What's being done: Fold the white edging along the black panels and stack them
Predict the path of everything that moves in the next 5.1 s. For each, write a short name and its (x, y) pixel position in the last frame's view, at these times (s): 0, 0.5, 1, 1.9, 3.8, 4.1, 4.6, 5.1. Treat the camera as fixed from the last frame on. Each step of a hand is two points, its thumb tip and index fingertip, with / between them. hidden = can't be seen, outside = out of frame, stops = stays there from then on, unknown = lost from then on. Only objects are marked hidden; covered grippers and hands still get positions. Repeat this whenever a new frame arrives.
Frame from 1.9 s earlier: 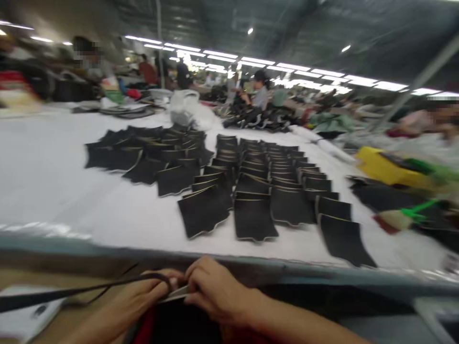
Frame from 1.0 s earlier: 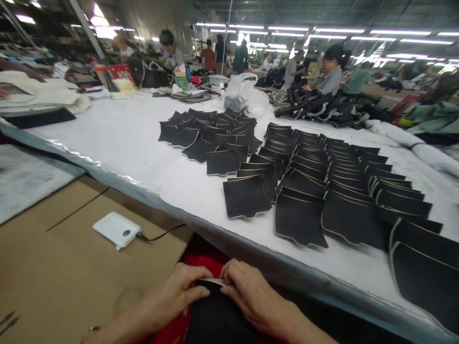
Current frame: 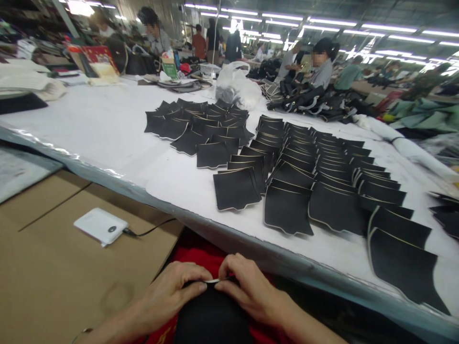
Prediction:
black panel with white edging: (212, 313) (209, 313) (208, 306) (212, 295) hidden hidden hidden hidden
black panel with white edging: (212, 156) (212, 156) (212, 156) (212, 156) (173, 205) (184, 239) (204, 281) (202, 289)
left hand: (209, 284)/(215, 290) (211, 285)/(213, 294) (210, 281)/(208, 293) (214, 276)/(201, 293) unknown
right hand: (217, 285)/(223, 283) (216, 289)/(214, 273) (223, 289)/(225, 284) (218, 269)/(226, 287) (170, 195)/(164, 194) (185, 264)/(171, 256) (209, 263)/(205, 257) (207, 269)/(204, 262)

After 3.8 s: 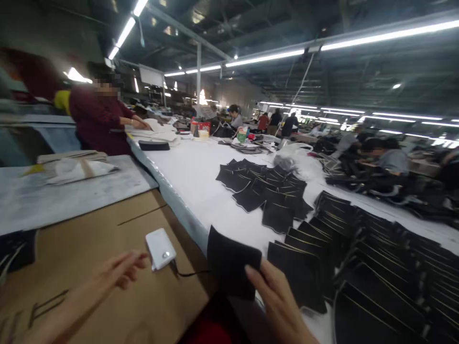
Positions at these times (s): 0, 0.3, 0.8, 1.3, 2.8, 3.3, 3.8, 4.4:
black panel with white edging: (233, 265) (233, 315) outside outside outside hidden hidden outside
right hand: (249, 264)/(238, 256) outside/(222, 335) outside outside outside outside outside outside

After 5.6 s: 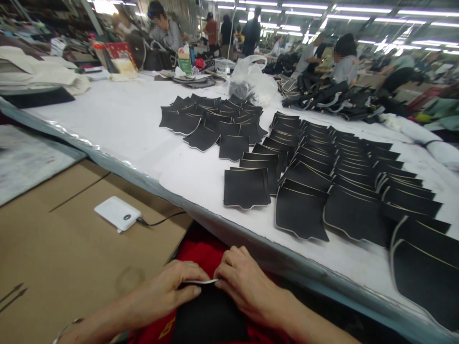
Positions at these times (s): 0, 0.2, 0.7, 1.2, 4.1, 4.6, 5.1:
black panel with white edging: (202, 138) (202, 138) (202, 138) (202, 138) (197, 128) (152, 210) (205, 250)
left hand: (204, 288)/(211, 293) (212, 282)/(212, 295) (216, 283)/(206, 297) (212, 278)/(201, 293) unknown
right hand: (217, 282)/(221, 288) (217, 282)/(222, 281) (223, 283)/(232, 290) (231, 284)/(235, 290) (194, 147)/(198, 143) (175, 225)/(173, 219) (220, 261)/(215, 246)

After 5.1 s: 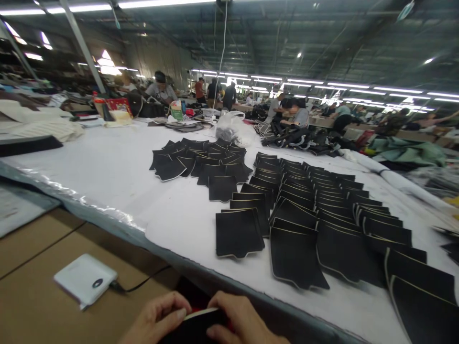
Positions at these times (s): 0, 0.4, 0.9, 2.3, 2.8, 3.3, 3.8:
black panel with white edging: (197, 328) outside outside outside outside outside outside
left hand: (193, 313)/(188, 324) (187, 336)/outside (185, 340)/outside (186, 335)/outside outside outside outside
right hand: (216, 340)/(209, 316) (212, 339)/(202, 329) outside outside outside outside outside/(207, 343)

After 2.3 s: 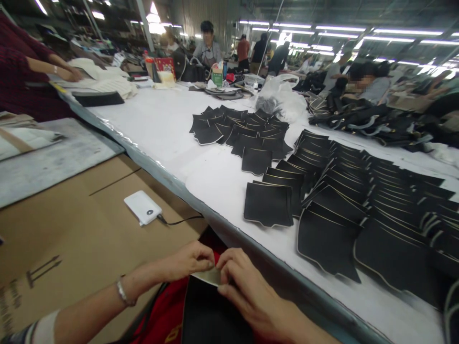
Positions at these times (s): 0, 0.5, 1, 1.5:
black panel with white edging: (214, 310) (214, 313) (217, 315) (222, 314)
left hand: (213, 265)/(207, 273) (201, 286)/(201, 294) (204, 291)/(211, 296) (219, 282)/(223, 291)
right hand: (222, 291)/(225, 295) (222, 276)/(225, 283) (223, 278)/(226, 284) (228, 283)/(230, 276)

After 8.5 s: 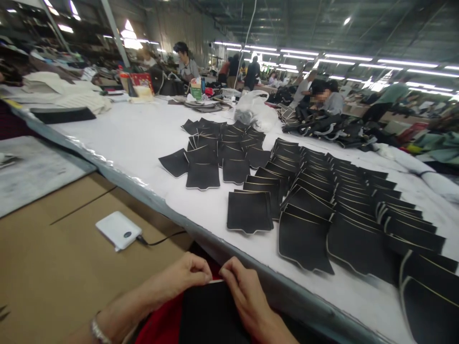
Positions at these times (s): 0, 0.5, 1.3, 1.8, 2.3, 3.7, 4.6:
black panel with white edging: (209, 313) (201, 324) outside outside outside outside outside
left hand: (212, 279)/(209, 288) (198, 290)/(198, 294) (201, 306)/(196, 312) (200, 302)/(195, 309) (194, 299)/(194, 305) (211, 319)/(213, 333) (224, 321)/(220, 336)
right hand: (223, 270)/(223, 284) (210, 301)/(206, 292) (201, 323)/(208, 310) (203, 317)/(207, 307) outside (216, 325)/(223, 320) (222, 325)/(224, 305)

